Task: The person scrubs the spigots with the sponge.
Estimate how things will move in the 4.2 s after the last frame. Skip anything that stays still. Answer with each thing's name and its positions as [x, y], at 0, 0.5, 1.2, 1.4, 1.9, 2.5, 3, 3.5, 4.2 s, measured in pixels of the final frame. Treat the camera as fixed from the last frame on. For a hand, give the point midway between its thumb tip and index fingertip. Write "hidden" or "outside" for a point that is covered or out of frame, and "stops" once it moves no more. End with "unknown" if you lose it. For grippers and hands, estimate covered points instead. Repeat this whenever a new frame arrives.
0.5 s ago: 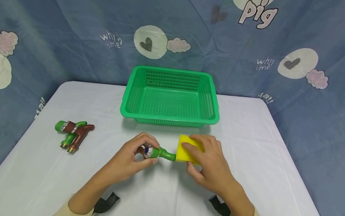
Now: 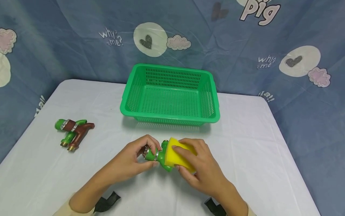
yellow sponge: [180, 154] [189, 145] [185, 148] [180, 152] [185, 148] [195, 141] [190, 144] [193, 141] [187, 146]
left hand: [151, 158] [152, 160] [155, 153] [155, 154] [155, 153] [156, 153] [156, 153] [156, 152] [153, 149]
right hand: [170, 156] [181, 147] [180, 148] [175, 152] [180, 149] [189, 140] [184, 144] [188, 141] [182, 145]

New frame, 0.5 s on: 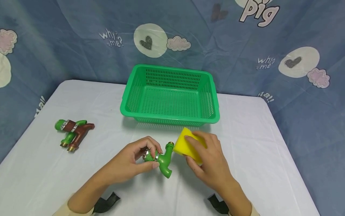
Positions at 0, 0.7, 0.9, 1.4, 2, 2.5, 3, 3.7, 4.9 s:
yellow sponge: [189, 145] [185, 148] [180, 153] [185, 148] [195, 141] [189, 144] [193, 142] [187, 146] [179, 155]
left hand: [151, 161] [155, 153] [155, 154] [155, 153] [156, 153] [156, 153] [156, 152] [153, 149] [152, 148]
right hand: [181, 147] [180, 148] [175, 152] [179, 149] [189, 140] [184, 144] [187, 142] [182, 146] [173, 156]

